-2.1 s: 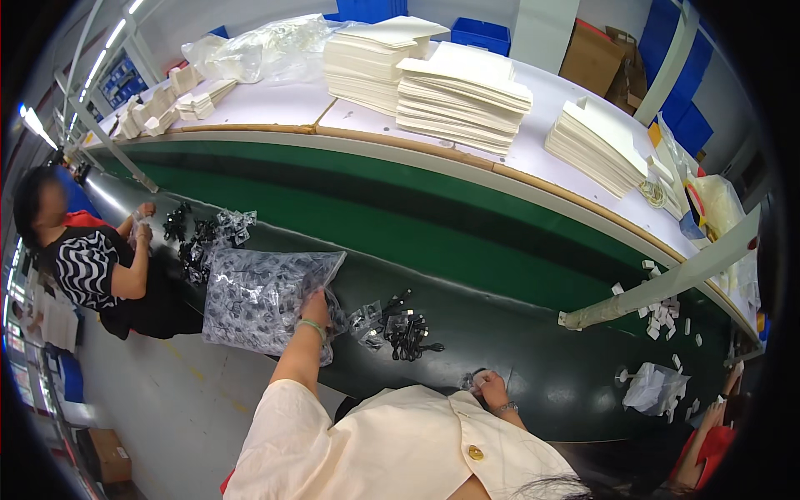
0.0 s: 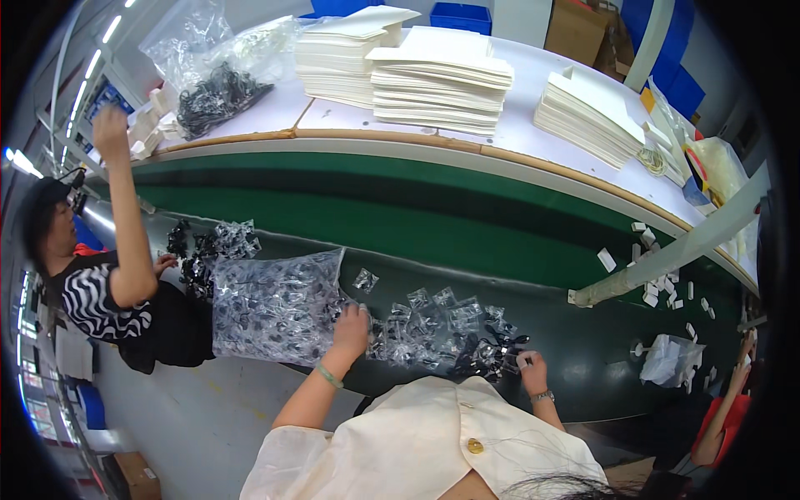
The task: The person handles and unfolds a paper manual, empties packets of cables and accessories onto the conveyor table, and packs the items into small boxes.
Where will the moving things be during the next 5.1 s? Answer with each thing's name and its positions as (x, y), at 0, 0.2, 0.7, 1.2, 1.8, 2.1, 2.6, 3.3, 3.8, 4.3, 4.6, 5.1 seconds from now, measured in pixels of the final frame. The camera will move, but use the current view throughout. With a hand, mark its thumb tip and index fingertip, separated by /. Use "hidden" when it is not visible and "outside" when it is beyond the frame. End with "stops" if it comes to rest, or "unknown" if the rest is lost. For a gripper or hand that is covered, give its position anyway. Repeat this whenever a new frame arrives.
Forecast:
small clear accessory packet: hidden hidden hidden hidden hidden (420, 327) (468, 338) (460, 339) (453, 333) (443, 350) (444, 353) (437, 354)
left hand: (373, 338)/(366, 306) (339, 327)/(338, 301) (354, 324)/(344, 297) (370, 312)/(372, 304) (389, 316)/(385, 297) (423, 338)/(420, 321) (476, 350)/(475, 343) (460, 337)/(457, 341) (456, 326)/(458, 327) (449, 344)/(449, 346) (450, 349)/(451, 350) (439, 352)/(441, 351)
right hand: (518, 358)/(519, 356) (516, 360)/(517, 360) (513, 358)/(514, 358) (513, 358)/(513, 358) (516, 356)/(516, 358) (511, 343)/(511, 344) (482, 350)/(484, 343) (521, 316)/(522, 312) (500, 320)/(505, 318) (510, 327)/(512, 322) (506, 334)/(506, 321) (503, 340)/(503, 331)

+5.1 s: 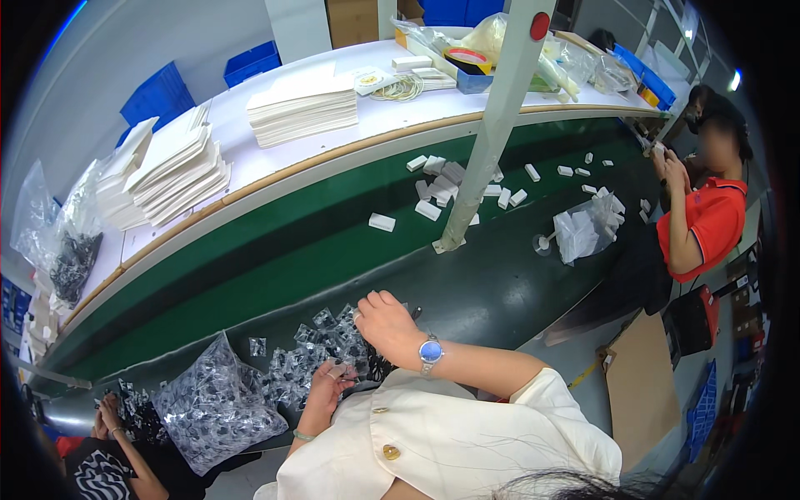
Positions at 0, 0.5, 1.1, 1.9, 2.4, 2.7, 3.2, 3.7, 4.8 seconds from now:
small white box: hidden hidden hidden hidden hidden hidden hidden (334, 251) (369, 347)
coiled black cable: hidden (417, 317) (430, 325) (369, 358) (366, 356) (373, 346) (398, 311) (407, 313) (399, 339)
small clear accessory packet: (342, 370) (337, 376) (341, 374) (357, 365) (357, 353) (365, 345) (401, 315) (409, 317) (405, 344)
left hand: (343, 368)/(344, 366) (340, 371)/(340, 371) (342, 370)/(339, 373) (358, 358)/(365, 357) (363, 358)/(367, 353) (366, 340)/(367, 339) (358, 272)/(350, 283) (339, 259)/(325, 251) (376, 355)/(372, 337)
right hand: (372, 328)/(368, 320) (417, 326)/(415, 318) (424, 333)/(434, 331) (369, 360)/(366, 354) (369, 365)/(364, 353) (371, 346)/(372, 338) (397, 315)/(400, 312) (402, 317)/(405, 313) (401, 344)/(400, 342)

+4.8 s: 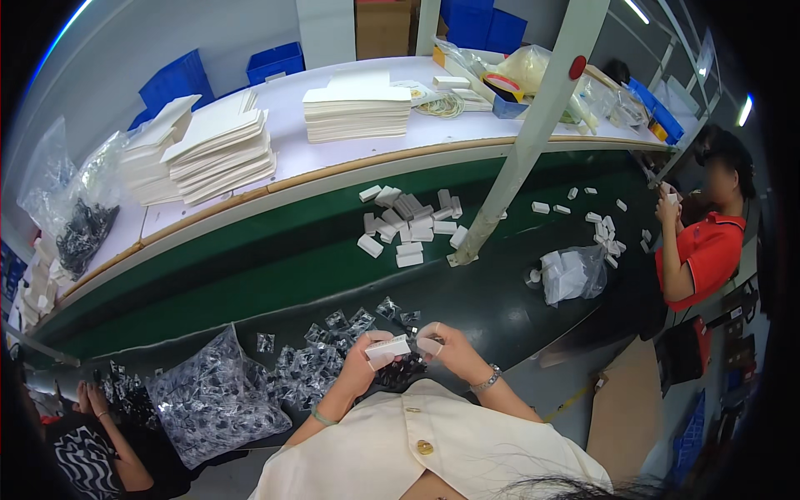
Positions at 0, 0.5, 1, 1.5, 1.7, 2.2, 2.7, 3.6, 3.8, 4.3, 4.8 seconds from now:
small white box: (388, 349) (393, 342) (399, 350) (396, 325) (391, 297) (404, 292) stops
coiled black cable: hidden hidden hidden hidden (416, 328) (409, 324) (437, 332) (421, 330) (423, 331) (417, 337) (405, 343)
small clear accessory packet: hidden hidden hidden hidden (407, 319) (406, 317) (421, 320) (402, 332) (407, 339) (406, 338) (401, 343)
left hand: (393, 357)/(390, 340) (394, 354)/(393, 337) (408, 362)/(406, 337) (395, 335)/(393, 324) (391, 307)/(390, 297) (403, 318)/(405, 310) (420, 319)/(421, 314) (402, 332)/(399, 333) (407, 344)/(406, 340) stops
right hand: (420, 348)/(418, 346) (420, 337)/(416, 336) (399, 347)/(409, 316) (419, 324)/(422, 314) (423, 330)/(423, 326) (406, 338)/(406, 332) (439, 338)/(440, 334) (413, 334)/(415, 324) (416, 336)/(420, 325) (418, 342)/(420, 333) (409, 348)/(408, 335)

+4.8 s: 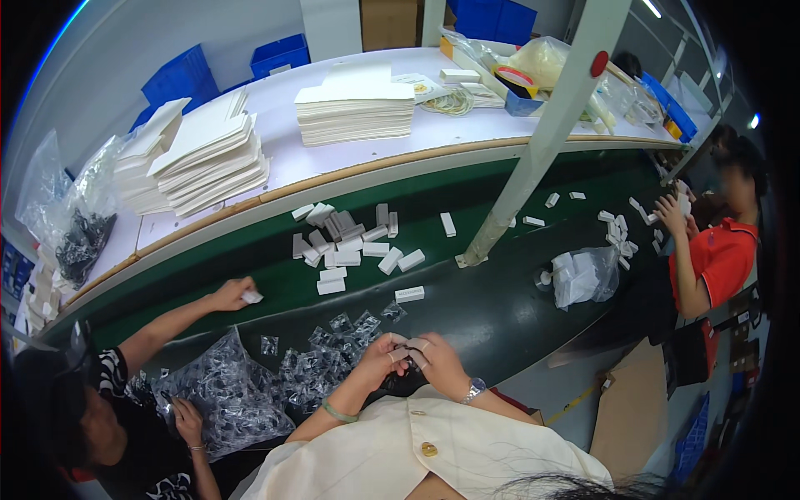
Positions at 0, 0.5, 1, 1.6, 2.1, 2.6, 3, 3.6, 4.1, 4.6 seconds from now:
small white box: (330, 286) (330, 286) (321, 284) (396, 343) (418, 362) (407, 357) (411, 343) (405, 331) (402, 315) (411, 278)
coiled black cable: (410, 350) (418, 335) (424, 334) (427, 338) (430, 349) (429, 356) hidden hidden hidden hidden
small clear accessory packet: (405, 350) (421, 340) (427, 338) (431, 342) (435, 350) hidden hidden hidden hidden hidden
left hand: (407, 350)/(408, 345) (386, 329)/(387, 326) (320, 294)/(317, 287) (399, 352)/(397, 340) (416, 363)/(415, 350) (412, 366)/(410, 351) (416, 356)/(411, 341) (415, 348)/(414, 339) (401, 332)/(397, 317) (406, 293)/(404, 282)
right hand: (413, 356)/(413, 342) (420, 338)/(420, 335) (422, 335)/(423, 334) (427, 335)/(428, 331) (438, 346)/(441, 341) (432, 352)/(435, 352) (429, 333)/(433, 325) (417, 336)/(418, 313) (406, 343)/(416, 317) (416, 341)/(416, 331)

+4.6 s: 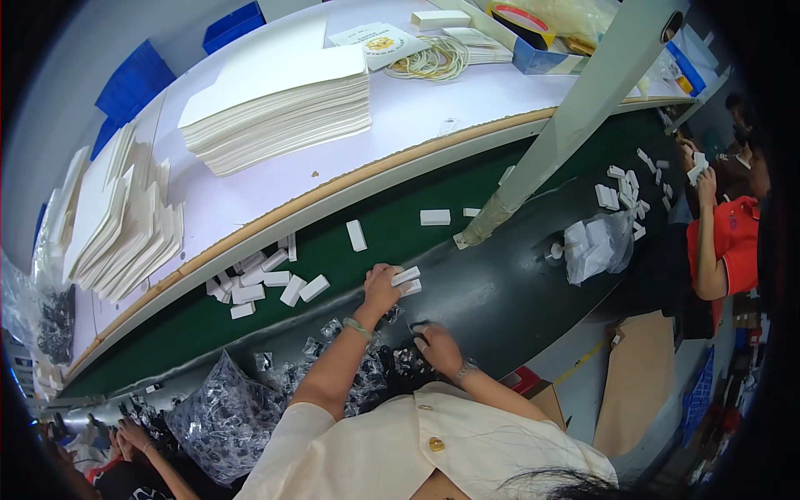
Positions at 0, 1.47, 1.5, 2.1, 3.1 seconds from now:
small white box: (314, 287) (314, 287) (314, 287) (314, 287) (276, 298)
coiled black cable: (419, 332) (394, 361) (391, 362) (398, 360) (404, 345)
small clear accessory packet: hidden (371, 358) (376, 358) (388, 364) (411, 352)
left hand: (402, 285)/(399, 273) (379, 361)/(378, 358) (381, 361)/(380, 358) (391, 368)/(394, 368) (280, 303)/(274, 297)
right hand: (419, 341)/(417, 329) (399, 362)/(401, 354) (395, 367)/(396, 359) (399, 370)/(394, 356) (410, 356)/(411, 351)

